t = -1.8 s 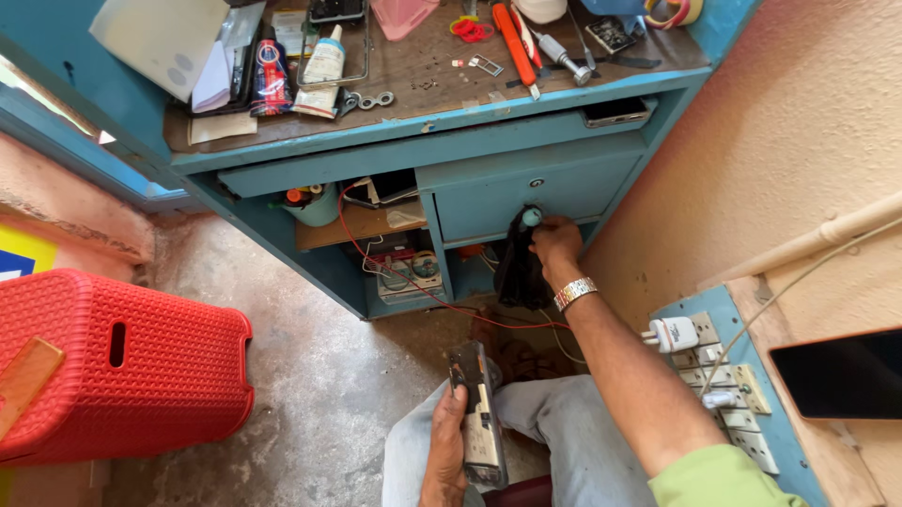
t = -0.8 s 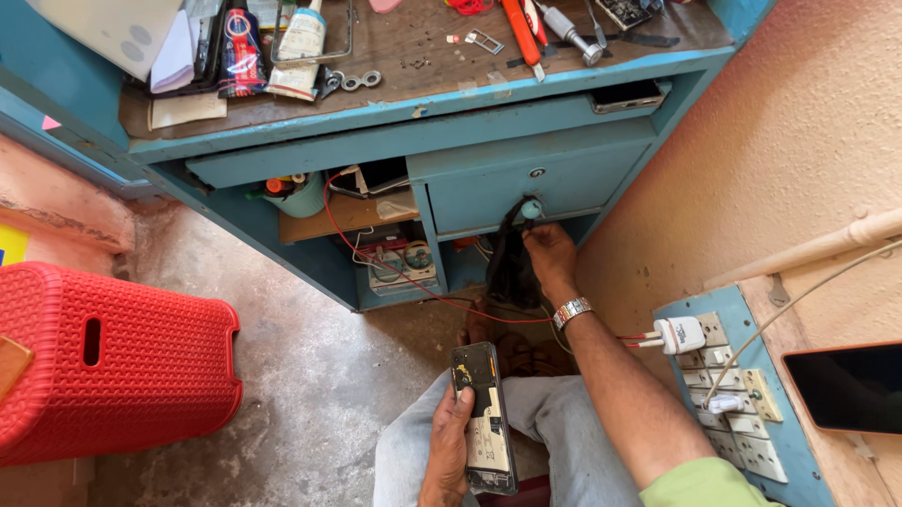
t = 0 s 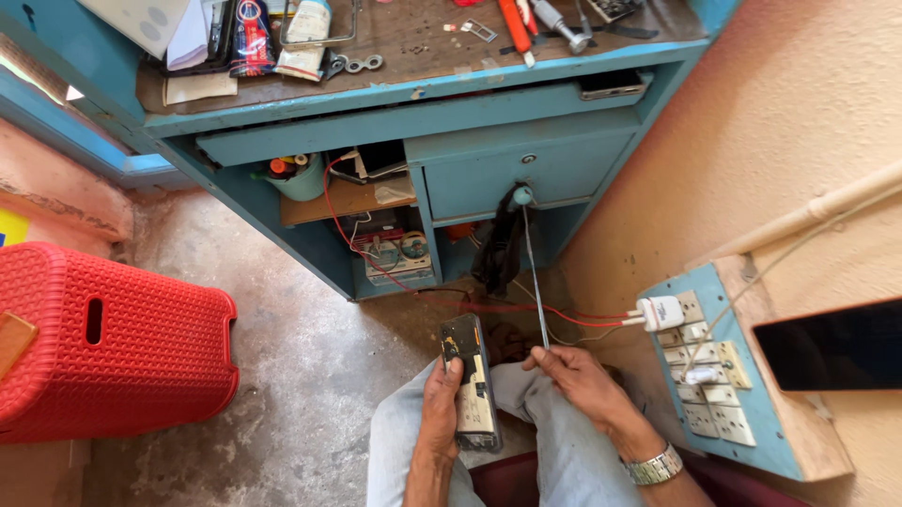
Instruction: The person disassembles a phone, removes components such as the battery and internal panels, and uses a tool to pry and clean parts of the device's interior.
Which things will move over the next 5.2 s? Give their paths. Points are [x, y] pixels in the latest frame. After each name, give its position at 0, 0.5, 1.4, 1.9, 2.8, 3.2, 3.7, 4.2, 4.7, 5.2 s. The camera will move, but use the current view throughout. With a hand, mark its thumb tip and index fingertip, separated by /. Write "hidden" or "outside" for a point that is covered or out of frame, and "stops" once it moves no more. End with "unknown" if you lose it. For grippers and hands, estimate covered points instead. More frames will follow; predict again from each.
cracked black phone with exposed battery: [471, 383] [488, 382] [500, 380] [499, 379] [499, 375] [521, 358] [546, 353] [550, 352] [547, 349] [497, 136]
grey string with ejector pin: [536, 279] [538, 269] [527, 264] [527, 264] [522, 265] [531, 258] [527, 246] stops
left hand: [458, 358]/[470, 347] [478, 358]/[493, 346] [490, 356]/[501, 344] [488, 357]/[497, 342] [488, 355]/[492, 345] [492, 330]/[508, 318] [520, 317]/[519, 308] [511, 325]/[505, 330] [509, 322]/[507, 329] [442, 85]/[452, 105]
right hand: [536, 353]/[527, 374] [545, 327]/[540, 321] [537, 325]/[527, 318] [532, 325]/[525, 317] [531, 327]/[521, 325] [552, 340]/[517, 346] [555, 328]/[538, 322] [550, 342]/[559, 334] [549, 335]/[557, 326] [502, 103]/[497, 107]

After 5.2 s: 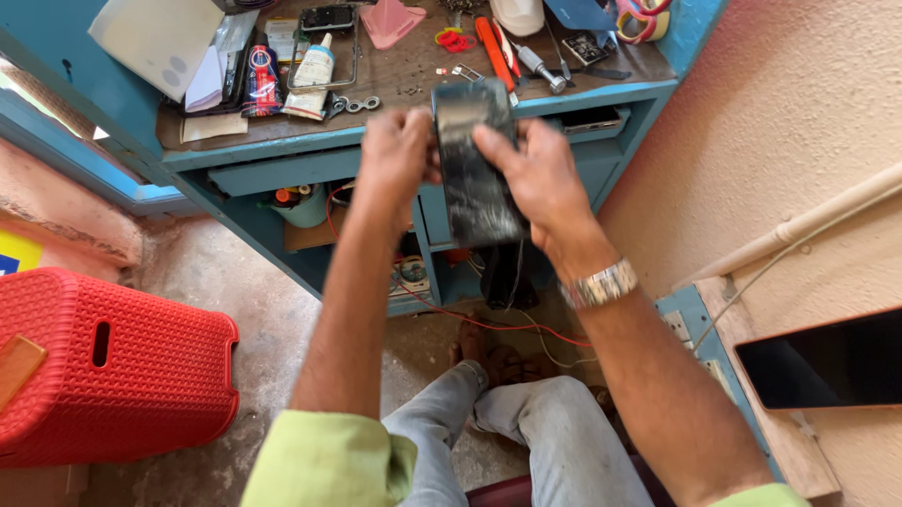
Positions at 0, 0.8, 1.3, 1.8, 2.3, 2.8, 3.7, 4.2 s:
cracked black phone with exposed battery: [478, 162] [503, 125] [525, 293] [511, 405] [517, 431] [497, 417] [536, 461] [555, 461]
thin metal pry tool: [558, 52] [558, 52] [558, 52] [558, 52] [558, 52] [570, 44] [659, 446] [676, 453]
left hand: [426, 115]/[437, 133] [367, 72]/[367, 81] [449, 160]/[431, 145] [479, 389]/[475, 375] [489, 424]/[479, 406] [466, 423]/[470, 394] [522, 494]/[507, 460] [576, 495]/[531, 415]
right hand: [479, 132]/[477, 135] [503, 91]/[502, 91] [537, 290]/[529, 270] [527, 309]/[519, 305] [564, 51]/[576, 50] [599, 57]/[603, 61] [587, 435]/[580, 427] [615, 450]/[600, 440]

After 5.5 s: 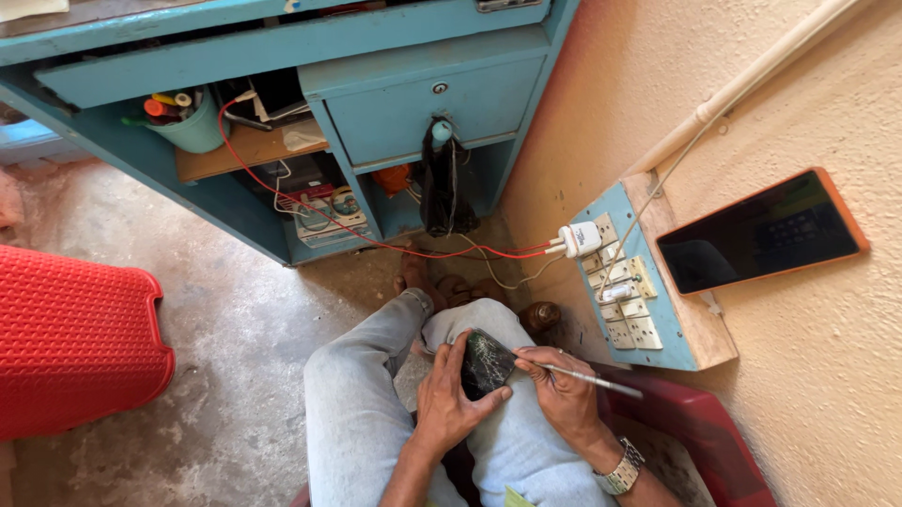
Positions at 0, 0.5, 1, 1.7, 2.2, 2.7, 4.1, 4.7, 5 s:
cracked black phone with exposed battery: [486, 365] [482, 369] [483, 379] [467, 383] stops
thin metal pry tool: [581, 377] [550, 358] [544, 315] [596, 379] [579, 428] [588, 448] [563, 429] [545, 425] [550, 421]
left hand: [510, 395]/[467, 328] [505, 401]/[467, 330] [483, 421]/[476, 336] [445, 366]/[393, 340] [434, 344]/[429, 330] stops
right hand: [517, 364]/[518, 354] [491, 347]/[490, 336] [502, 345]/[496, 342] [537, 379]/[531, 375] [515, 402]/[517, 391] [517, 403]/[518, 391] [499, 397]/[506, 391] [483, 386]/[491, 381] [484, 385]/[491, 379]

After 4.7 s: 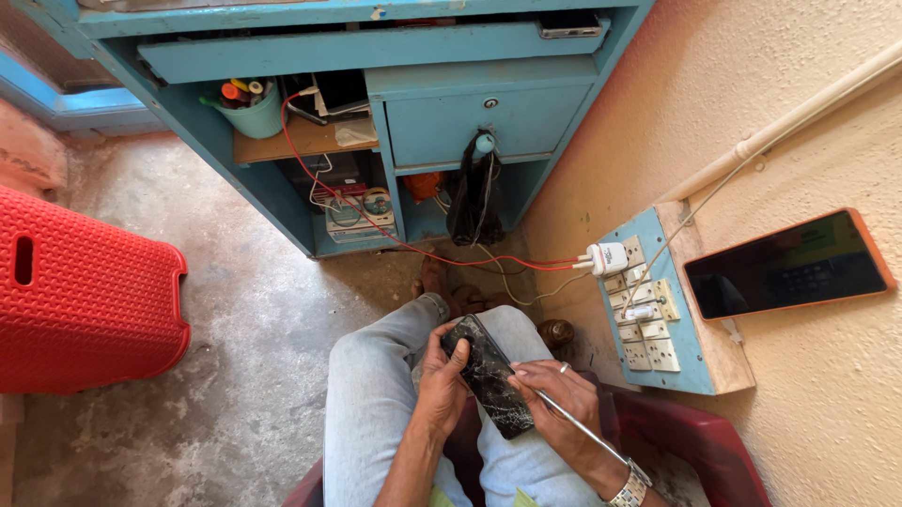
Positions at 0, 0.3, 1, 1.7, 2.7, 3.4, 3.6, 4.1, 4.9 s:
cracked black phone with exposed battery: [489, 376] [489, 376] [490, 378] [494, 384] [490, 379] [491, 378] [489, 374] [471, 348] [517, 443]
thin metal pry tool: [575, 422] [580, 419] [566, 414] [561, 405] [560, 400] [569, 366] [581, 383] [587, 391] [604, 408]
left hand: [463, 340]/[461, 327] [462, 341]/[460, 326] [464, 341]/[462, 329] [472, 346]/[468, 331] [465, 341]/[461, 327] [464, 341]/[461, 327] [457, 335]/[452, 321] [398, 346]/[418, 324] [504, 396]/[513, 409]
right hand: [513, 382]/[522, 377] [515, 381]/[522, 375] [506, 374]/[513, 367] [502, 367]/[508, 359] [500, 362]/[507, 356] [498, 350]/[502, 343] [518, 354]/[521, 345] [523, 372]/[518, 351] [551, 409]/[533, 385]

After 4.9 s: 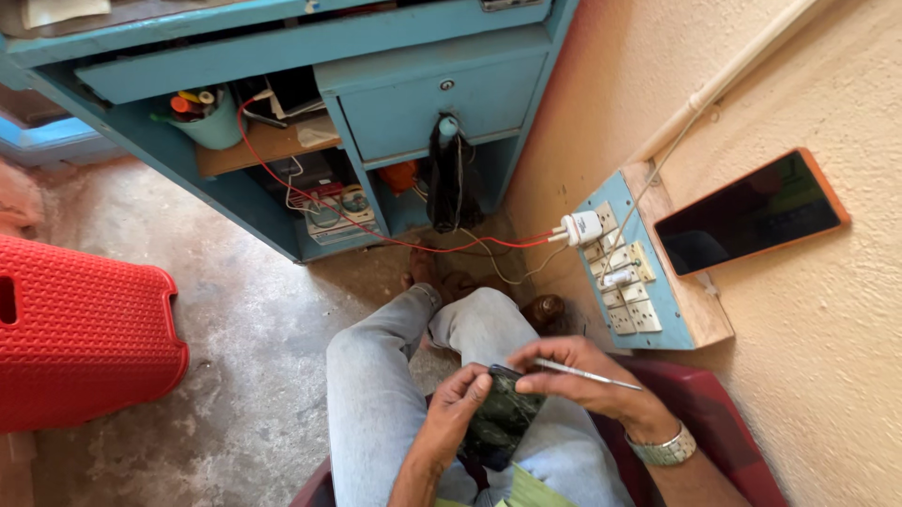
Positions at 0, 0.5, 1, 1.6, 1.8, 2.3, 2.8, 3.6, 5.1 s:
cracked black phone with exposed battery: [500, 417] [482, 422] [479, 421] [482, 422] [486, 422] [485, 417] [473, 406] [467, 395] [472, 394]
thin metal pry tool: [578, 372] [584, 373] [593, 384] [591, 404] [588, 426] [585, 394] [554, 363] [546, 370] [546, 399]
left hand: [486, 374]/[497, 385] [461, 385]/[471, 393] [456, 382]/[465, 391] [456, 385]/[465, 393] [460, 387]/[467, 393] [455, 389]/[462, 394] [435, 362]/[451, 370] [426, 344]/[437, 344] [422, 346]/[435, 350]
right hand: [527, 379]/[509, 360] [538, 384]/[528, 377] [541, 391]/[536, 387] [534, 396]/[539, 387] [528, 398]/[537, 392] [533, 391]/[534, 391] [504, 370]/[509, 372] [496, 371]/[496, 369] [505, 399]/[513, 402]

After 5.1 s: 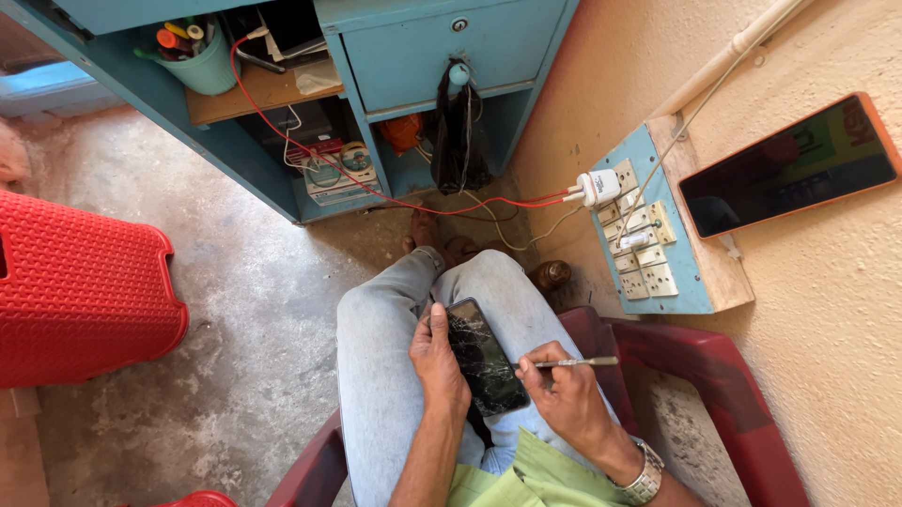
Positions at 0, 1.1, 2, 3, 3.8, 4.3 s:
cracked black phone with exposed battery: [485, 358] [484, 358] [500, 363] [463, 342] [460, 332] [470, 337]
thin metal pry tool: [564, 363] [551, 351] [551, 356] [523, 350] [535, 361] [576, 325]
left hand: [434, 307]/[447, 312] [439, 308]/[454, 313] [487, 317]/[467, 293] [396, 293]/[454, 255] [391, 294]/[441, 247] [365, 343]/[404, 294]
right hand: [522, 363]/[529, 366] [524, 382]/[530, 385] [504, 339]/[498, 322] [486, 339]/[489, 326] [501, 319]/[499, 317] [533, 322]/[515, 302]

